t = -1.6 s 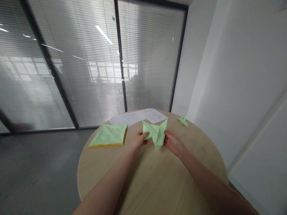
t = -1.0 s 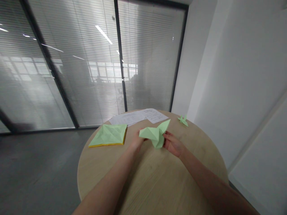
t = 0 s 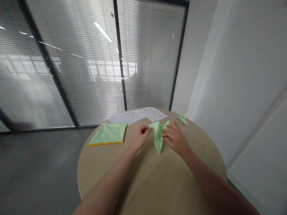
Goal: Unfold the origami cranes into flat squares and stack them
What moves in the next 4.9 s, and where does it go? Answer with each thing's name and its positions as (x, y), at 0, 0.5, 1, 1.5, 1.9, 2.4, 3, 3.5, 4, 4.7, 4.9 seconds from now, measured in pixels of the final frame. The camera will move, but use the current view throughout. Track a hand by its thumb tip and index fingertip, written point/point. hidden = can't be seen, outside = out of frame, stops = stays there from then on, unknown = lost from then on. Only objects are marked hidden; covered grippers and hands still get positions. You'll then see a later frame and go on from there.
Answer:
light green origami crane paper: (158, 133) (157, 135) (156, 139) (156, 139) (158, 136) (161, 135) (160, 136) (158, 131) (156, 125) (158, 130) (158, 133)
left hand: (151, 129)/(150, 131) (156, 135)/(151, 135) (152, 133)/(151, 134) (153, 135)/(152, 134) (151, 133)/(149, 131) (155, 136)/(155, 136) (157, 137)/(154, 142) (152, 132)/(151, 135) (148, 128)/(147, 132) (146, 133)/(139, 122) (145, 134)/(144, 125)
right hand: (165, 136)/(161, 139) (163, 137)/(158, 139) (162, 137)/(158, 140) (161, 138)/(158, 140) (167, 134)/(163, 136) (168, 133)/(163, 135) (166, 135)/(161, 137) (169, 132)/(165, 133) (168, 131)/(164, 128) (166, 131)/(166, 128) (165, 131)/(165, 129)

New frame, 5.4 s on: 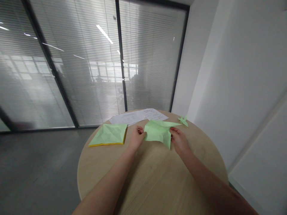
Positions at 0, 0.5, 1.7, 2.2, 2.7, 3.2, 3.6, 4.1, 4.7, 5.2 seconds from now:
light green origami crane paper: (159, 131) (157, 132) (157, 132) (157, 133) (156, 135) (155, 135) (155, 138) (155, 137) (157, 143) (151, 146)
left hand: (145, 134)/(143, 130) (145, 133)/(142, 130) (143, 133)/(142, 129) (142, 134)/(143, 130) (146, 129)/(146, 132) (145, 128)/(144, 130) (150, 133)/(148, 128) (150, 133)/(148, 127) (142, 144)/(148, 144) (153, 144)/(151, 140)
right hand: (169, 130)/(170, 129) (171, 130)/(172, 129) (168, 131)/(170, 125) (170, 132)/(168, 126) (170, 133)/(168, 131) (167, 132)/(165, 129) (160, 139)/(159, 134) (160, 140)/(160, 133) (167, 137)/(164, 136) (155, 146)/(153, 139)

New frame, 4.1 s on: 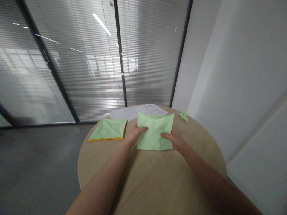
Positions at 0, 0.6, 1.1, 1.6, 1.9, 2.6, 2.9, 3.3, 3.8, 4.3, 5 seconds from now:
light green origami crane paper: (155, 132) (157, 138) (151, 140) (152, 141) (152, 140) (151, 140) (152, 139) (142, 138) (109, 128) (110, 129) (110, 130)
left hand: (149, 128)/(147, 122) (141, 139)/(147, 139) (153, 139)/(150, 135) (148, 136)/(144, 130) (143, 136)/(138, 131) (139, 144)/(138, 133) (139, 141)/(139, 133) (128, 136)/(134, 124) (98, 128)/(101, 121) unknown
right hand: (160, 135)/(159, 128) (167, 132)/(164, 131) (155, 141)/(153, 134) (160, 138)/(160, 131) (162, 138)/(163, 131) (163, 137)/(164, 131) (164, 137)/(164, 132) (167, 134)/(166, 131) (166, 136)/(165, 132) (166, 138)/(165, 134) (166, 138)/(164, 135)

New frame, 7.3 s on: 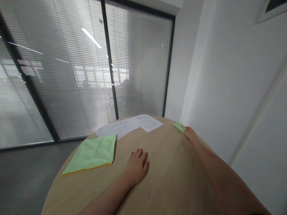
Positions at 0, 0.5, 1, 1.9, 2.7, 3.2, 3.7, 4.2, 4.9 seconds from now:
light green origami crane paper: (179, 127) (178, 127) (169, 130) (155, 159) (154, 164) (152, 161) (146, 152) (145, 152) (153, 157)
left hand: (147, 162)/(147, 154) (147, 161)/(147, 153) (145, 160)/(146, 154) (146, 152)/(148, 145) (149, 151)/(149, 156) (149, 153)/(147, 158) (142, 145)/(138, 150) (141, 145)/(138, 148) (150, 154)/(152, 154)
right hand: (182, 126)/(185, 124) (179, 121)/(181, 120) (172, 125)/(171, 126) (155, 150)/(156, 153) (152, 154)/(155, 155) (152, 155)/(152, 154) (154, 150)/(155, 148) (150, 158)/(152, 156) (154, 150)/(152, 153)

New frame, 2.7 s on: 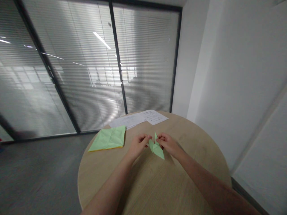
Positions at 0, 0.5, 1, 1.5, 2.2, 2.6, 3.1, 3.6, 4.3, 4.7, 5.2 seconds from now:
light green origami crane paper: (156, 148) (154, 146) (149, 139) (148, 139) (155, 142) (156, 141) (154, 144) (152, 142) (156, 134) (151, 136) (154, 137)
left hand: (151, 136)/(152, 142) (151, 138)/(150, 142) (145, 132)/(142, 136) (144, 131)/(142, 134) (152, 139)/(154, 139) (155, 141)/(153, 141) (152, 138)/(151, 137) (147, 136)/(144, 133) (151, 135)/(147, 134) (153, 137)/(149, 137) (154, 144)/(150, 140)
right hand: (154, 140)/(156, 142) (154, 141)/(155, 141) (156, 137)/(157, 136) (153, 143)/(154, 143) (156, 137)/(155, 139) (156, 137)/(156, 139) (155, 138)/(155, 139) (154, 139)/(155, 138) (157, 140)/(159, 140) (157, 139)/(153, 139) (153, 141)/(153, 135)

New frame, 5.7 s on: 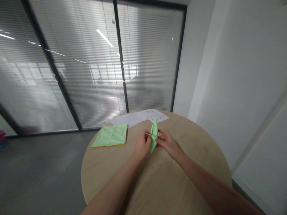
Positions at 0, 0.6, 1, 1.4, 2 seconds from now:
left hand: (150, 137)/(151, 135) (150, 138)/(150, 142) (152, 136)/(151, 142) (151, 135)/(148, 135) (152, 136)/(154, 137)
right hand: (155, 139)/(155, 131) (155, 140)/(154, 136) (156, 141)/(156, 135) (157, 139)/(156, 134) (156, 139)/(159, 138)

